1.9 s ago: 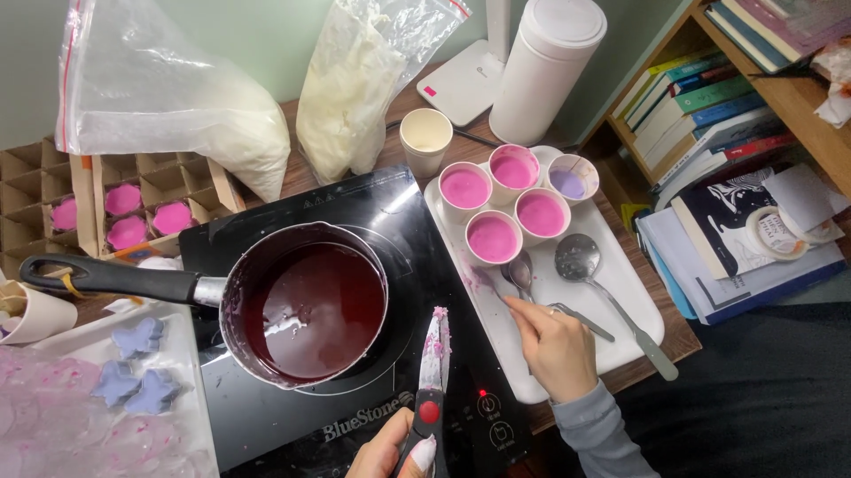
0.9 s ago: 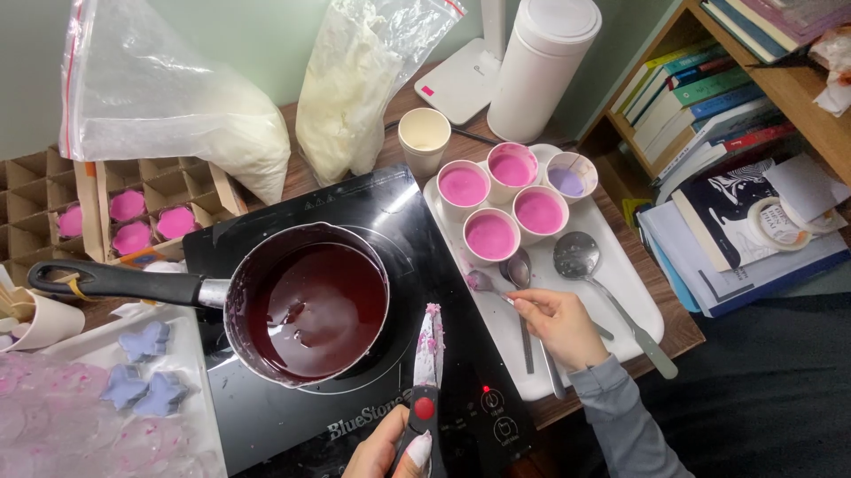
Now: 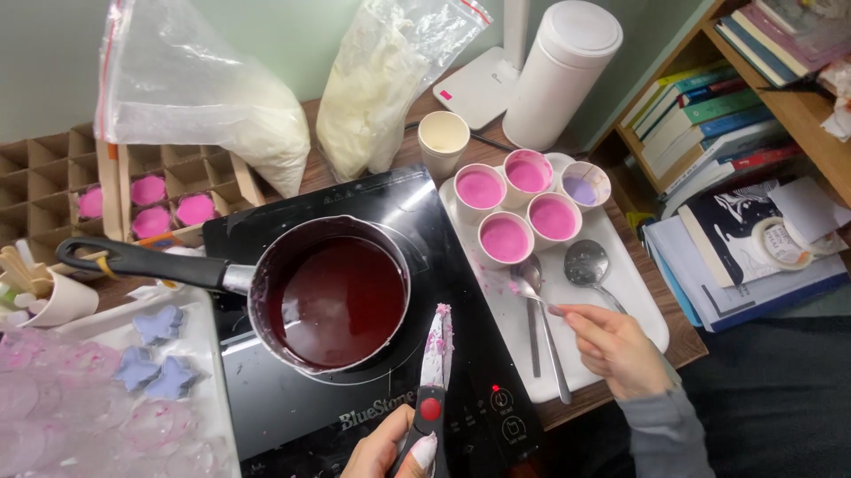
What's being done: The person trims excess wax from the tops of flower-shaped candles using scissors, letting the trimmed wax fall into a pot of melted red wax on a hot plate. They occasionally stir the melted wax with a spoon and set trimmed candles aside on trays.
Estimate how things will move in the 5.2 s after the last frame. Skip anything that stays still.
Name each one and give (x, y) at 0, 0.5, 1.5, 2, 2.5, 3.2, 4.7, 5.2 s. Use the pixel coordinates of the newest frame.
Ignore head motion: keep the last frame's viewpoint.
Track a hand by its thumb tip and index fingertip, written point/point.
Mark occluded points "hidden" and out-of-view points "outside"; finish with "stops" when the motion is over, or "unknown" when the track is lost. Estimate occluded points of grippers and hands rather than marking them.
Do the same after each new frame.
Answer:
black-handled scissors with red pivot: (431, 406) (349, 393) (350, 336) (360, 353) (362, 364) (371, 379) (381, 385) (381, 386)
small long-handled metal spoon: (549, 307) (486, 290) (406, 322) (422, 317) (415, 308) (384, 280) (382, 320) (373, 317)
crumpled white tissue with pink stains: (424, 451) (354, 445) (362, 407) (347, 415) (346, 422) (344, 429) (353, 432) (353, 432)
left hand: (429, 439)/(437, 424) (360, 430)/(372, 392) (359, 381)/(367, 365) (350, 399)/(372, 380) (340, 407)/(373, 378) (347, 422)/(374, 413) (354, 425)/(386, 412) (353, 428)/(388, 408)
right hand: (574, 318)/(552, 312) (530, 309)/(501, 297) (418, 347)/(408, 365) (431, 338)/(426, 354) (433, 319)/(430, 305) (413, 286)/(401, 272) (419, 318)/(397, 304) (417, 313)/(384, 301)

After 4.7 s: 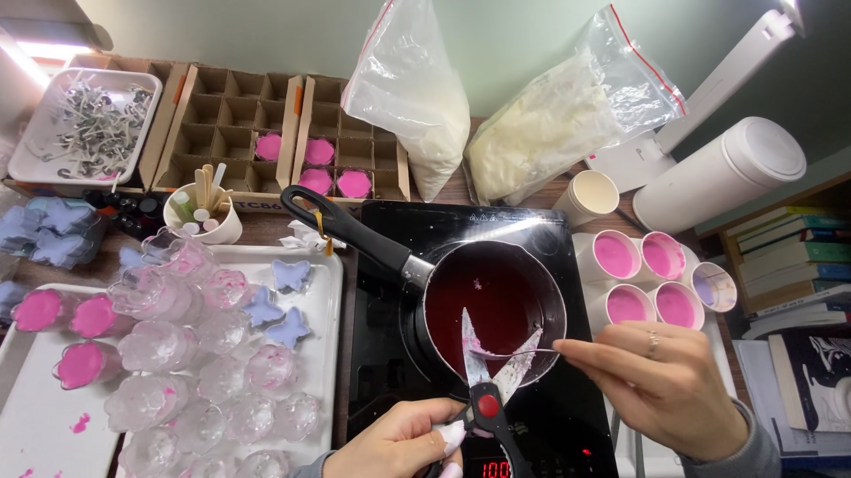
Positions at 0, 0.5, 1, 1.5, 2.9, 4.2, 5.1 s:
black-handled scissors with red pivot: (488, 405) (490, 406) (492, 413) (487, 410) (464, 388) (457, 381) (446, 372)
small long-handled metal spoon: (539, 351) (529, 344) (530, 319) (536, 322) (573, 333) (557, 314) (542, 350)
crumpled white tissue with pink stains: (452, 439) (454, 440) (456, 447) (452, 445) (434, 435) (458, 446) (447, 436)
left hand: (459, 434)/(484, 431) (460, 437)/(489, 429) (462, 444)/(489, 437) (460, 439)/(488, 432) (439, 420)/(468, 404) (440, 455)/(469, 432) (431, 437)/(455, 423)
right hand: (578, 362)/(563, 342) (573, 356)/(550, 335) (567, 333)/(552, 313) (575, 337)/(558, 315) (605, 349)/(602, 326) (581, 334)/(578, 314) (575, 363)/(566, 344)

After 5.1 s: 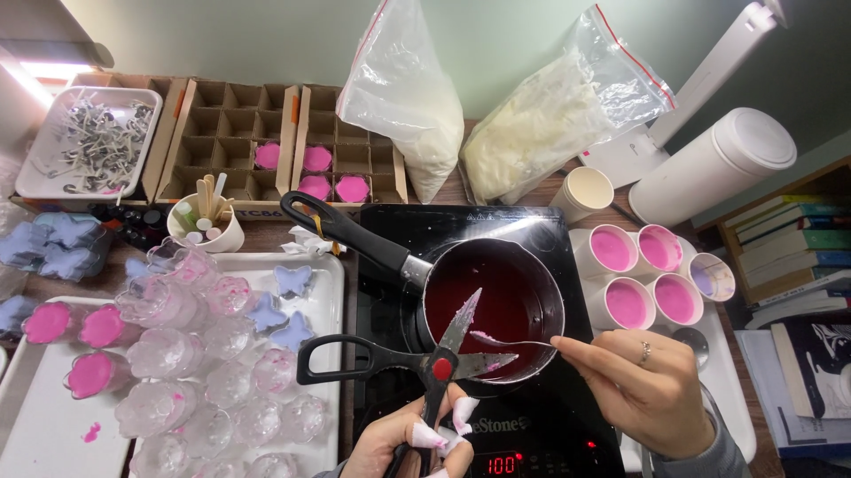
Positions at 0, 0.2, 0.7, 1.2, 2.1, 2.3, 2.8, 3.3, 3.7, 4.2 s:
black-handled scissors with red pivot: (441, 368) (447, 372) (443, 370) (450, 375) (447, 373) (446, 373) (449, 376) (436, 366) (420, 351) (415, 364)
small long-handled metal spoon: (536, 343) (532, 343) (551, 320) (557, 297) (548, 307) (556, 303) (544, 318) (560, 305) (532, 348) (565, 323)
left hand: (428, 432)/(452, 418) (431, 438)/(456, 423) (431, 435)/(455, 421) (434, 440)/(458, 428) (431, 440)/(454, 427) (430, 440)/(454, 427) (435, 444)/(458, 430) (424, 433)/(447, 419) (429, 421)/(441, 398) (425, 433)/(433, 416)
right hand: (569, 354)/(559, 335) (573, 352)/(550, 334) (590, 337)/(575, 316) (592, 312)/(579, 295) (581, 322)/(572, 306) (590, 319)/(582, 301) (572, 335)/(567, 315) (591, 326)/(588, 306) (563, 366)/(558, 349) (591, 343)/(593, 325)

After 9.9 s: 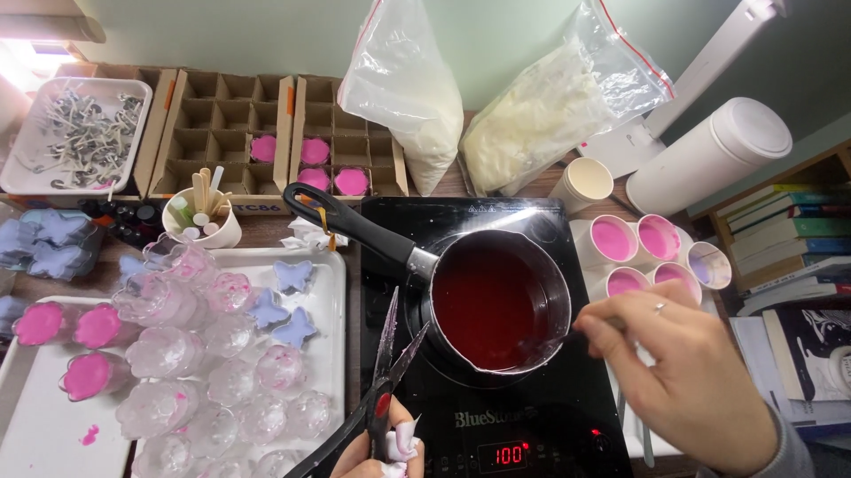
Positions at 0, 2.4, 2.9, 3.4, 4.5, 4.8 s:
black-handled scissors with red pivot: hidden hidden hidden (408, 404) (474, 431) (476, 427)
small long-handled metal spoon: (565, 337) (551, 275) (544, 291) (575, 308) (560, 345) (557, 347)
crumpled white tissue with pink stains: hidden hidden hidden (429, 455) (461, 458) (462, 455)
right hand: (589, 329)/(581, 322) (586, 274)/(573, 264) (573, 292)/(563, 281) (631, 311)/(611, 296) (619, 353)/(593, 348) (613, 372)/(590, 358)

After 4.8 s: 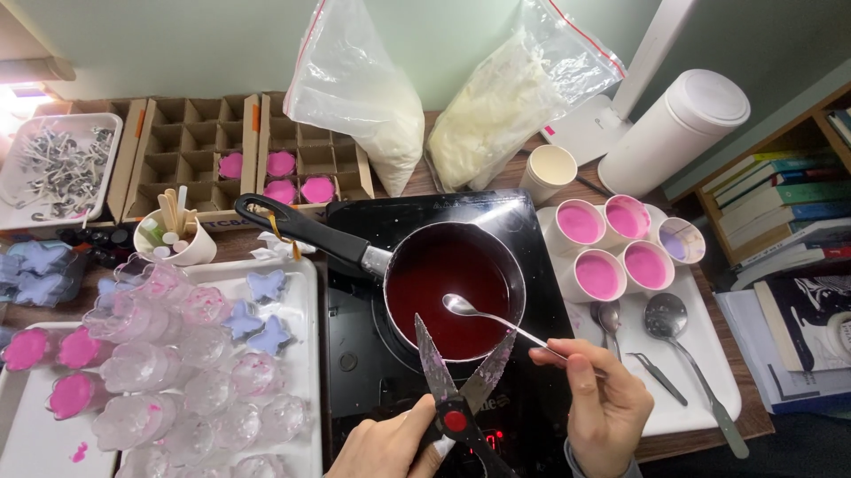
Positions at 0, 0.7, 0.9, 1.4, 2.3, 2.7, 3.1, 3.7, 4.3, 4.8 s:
black-handled scissors with red pivot: (455, 420) (439, 401) (442, 401) (446, 401) (449, 409) (455, 415) (449, 410) (450, 412) (424, 393) (408, 391)
small long-handled metal spoon: (524, 333) (527, 321) (531, 328) (517, 335) (536, 328) (527, 332) (526, 354) (531, 355) (531, 359) (531, 337)
crumpled white tissue with pink stains: (441, 447) (438, 449) (442, 448) (446, 449) (449, 454) (453, 461) (448, 455) (449, 457) (439, 448) (428, 439)
left hand: (442, 442)/(439, 409) (449, 437)/(468, 400) (449, 440)/(471, 400) (453, 437)/(478, 399) (456, 441)/(479, 409) (459, 448)/(480, 416) (456, 446)/(479, 409) (456, 448)/(480, 409) (424, 436)/(456, 449) (408, 416)/(441, 433)
right hand: (578, 354)/(558, 342) (585, 341)/(568, 326) (605, 338)/(579, 324) (585, 337)/(560, 328) (604, 340)/(585, 328) (593, 339)/(574, 328) (599, 358)/(578, 352) (608, 355)/(585, 354) (623, 367)/(597, 357) (599, 341)/(579, 335)

